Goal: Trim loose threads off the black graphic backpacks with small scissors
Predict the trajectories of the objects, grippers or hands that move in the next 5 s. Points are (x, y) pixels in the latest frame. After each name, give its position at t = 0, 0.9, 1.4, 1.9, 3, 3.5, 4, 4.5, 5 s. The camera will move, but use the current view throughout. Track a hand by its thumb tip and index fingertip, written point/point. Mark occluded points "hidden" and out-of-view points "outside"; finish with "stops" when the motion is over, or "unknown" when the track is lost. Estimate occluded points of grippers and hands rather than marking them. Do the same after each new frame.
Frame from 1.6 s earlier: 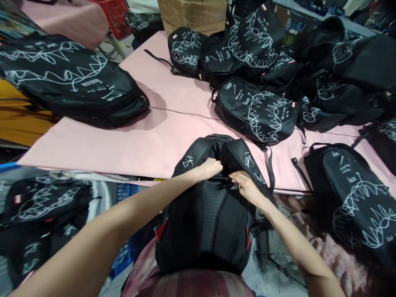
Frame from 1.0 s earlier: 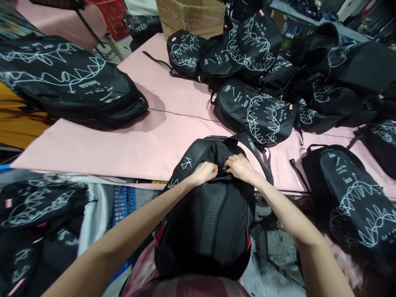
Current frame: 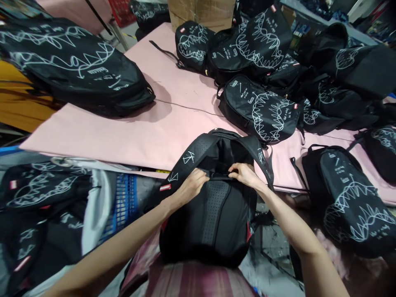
left hand: (205, 180)/(209, 181) (203, 183)/(208, 185) (208, 176)/(211, 177) (218, 175)/(219, 174) (215, 172)/(219, 173) (223, 167)/(216, 172) (215, 167)/(215, 171) (216, 165)/(216, 169) (214, 188)/(211, 191)
right hand: (230, 175)/(229, 172) (225, 173)/(224, 172) (221, 165)/(221, 164) (224, 164)/(224, 163) (228, 163)/(228, 162) (228, 164)/(228, 162) (224, 171)/(225, 171) (222, 171)/(222, 172) (229, 165)/(227, 165)

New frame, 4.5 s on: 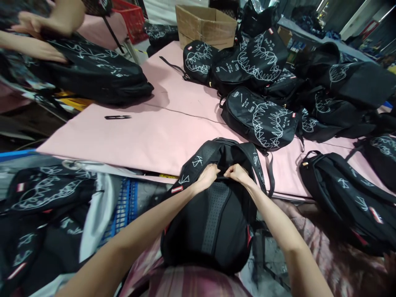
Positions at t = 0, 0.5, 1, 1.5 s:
left hand: (217, 169)/(217, 173) (216, 191)/(212, 194) stops
right hand: (223, 175)/(224, 176) (230, 169)/(228, 169) stops

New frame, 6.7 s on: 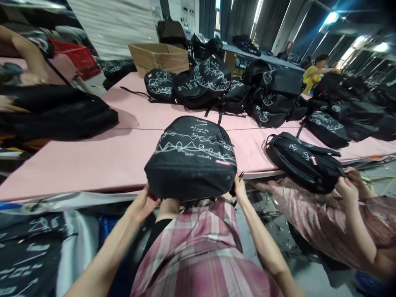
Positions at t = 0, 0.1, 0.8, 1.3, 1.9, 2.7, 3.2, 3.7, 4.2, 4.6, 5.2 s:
black backpack with white graphic print: (192, 158) (194, 151) (204, 123) (208, 140) (206, 150) (214, 148) (206, 148) (196, 155) (197, 153) (194, 154) (194, 158)
small black thread scissors: (240, 177) (248, 164) (254, 141) (253, 152) (253, 159) (259, 160) (267, 156) (241, 174) (229, 182) (225, 184) (222, 194)
left hand: (156, 183)/(156, 183) (149, 168)/(150, 171) (154, 137)/(156, 139) (167, 155)/(173, 158) (182, 166)/(188, 169) (213, 173)/(210, 170) (205, 178)/(205, 177) (171, 194)/(163, 183) (181, 187)/(182, 183) (197, 192)/(199, 184) (181, 202)/(184, 194)
right hand: (234, 173)/(229, 172) (240, 161)/(234, 163) (246, 138)/(243, 147) (246, 149)/(246, 156) (254, 154)/(252, 155) (246, 158)/(245, 161) (262, 147)/(260, 156) (236, 172)/(235, 169) (223, 185)/(222, 174) (224, 183)/(220, 180) (219, 194)/(212, 186)

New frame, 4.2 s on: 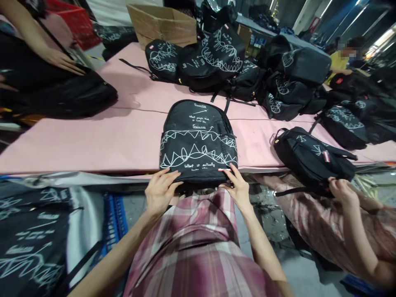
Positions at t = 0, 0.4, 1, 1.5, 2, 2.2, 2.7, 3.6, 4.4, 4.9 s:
black backpack with white graphic print: (198, 144) (195, 146) (195, 150) (196, 149) (197, 150) (198, 149) (188, 181) (191, 176) stops
small black thread scissors: (231, 180) (227, 182) (223, 192) (234, 194) (233, 196) (233, 195) (230, 195) (248, 167) (239, 154) (239, 154)
left hand: (178, 181)/(179, 176) (195, 188)/(198, 179) (177, 197)/(181, 189) (180, 196)/(188, 188) (173, 196)/(182, 192) (172, 196)/(181, 192) (164, 243)/(169, 234) (216, 175)/(211, 165) (202, 178)/(204, 168) (208, 184)/(213, 179)
right hand: (224, 182)/(224, 170) (226, 180)/(221, 176) (219, 192)/(212, 183) (240, 191)/(230, 182) (235, 192)/(229, 188) (232, 192)/(228, 189) (224, 194)/(222, 188) (242, 168)/(238, 171) (219, 179)/(213, 174) unknown

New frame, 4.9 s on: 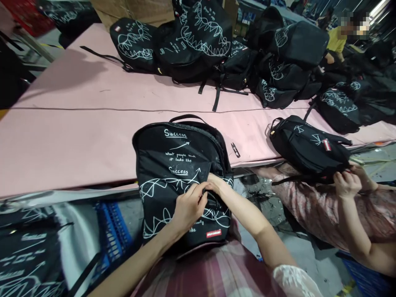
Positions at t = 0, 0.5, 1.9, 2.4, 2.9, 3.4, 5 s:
black backpack with white graphic print: (183, 184) (186, 181) (192, 185) (205, 189) (199, 196) (191, 198) (163, 212)
left hand: (205, 191)/(209, 184) (211, 185)/(212, 171) unknown

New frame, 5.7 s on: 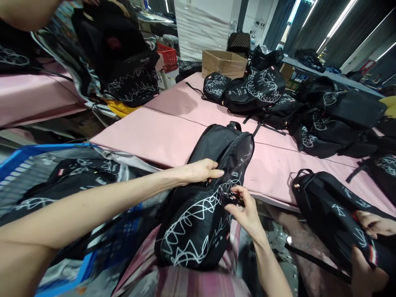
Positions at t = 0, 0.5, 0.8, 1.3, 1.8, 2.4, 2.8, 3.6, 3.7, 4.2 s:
black backpack with white graphic print: (204, 198) (201, 200) (199, 200) (198, 202) (196, 200) (189, 194) stops
small black thread scissors: (235, 198) (224, 196) (225, 195) (217, 193) (231, 192) (257, 182) (247, 163) (229, 166) stops
left hand: (231, 175)/(214, 174) (227, 177)/(211, 176) (227, 176)/(212, 175) (225, 175)/(211, 175) (221, 173)/(207, 175) (177, 154)/(175, 150) unknown
right hand: (231, 200)/(230, 191) (222, 198)/(222, 195) (221, 197)/(222, 193) (222, 195)/(219, 193) (223, 193)/(224, 188) (251, 178)/(247, 181) (241, 161)/(239, 161) (227, 167)/(228, 164) stops

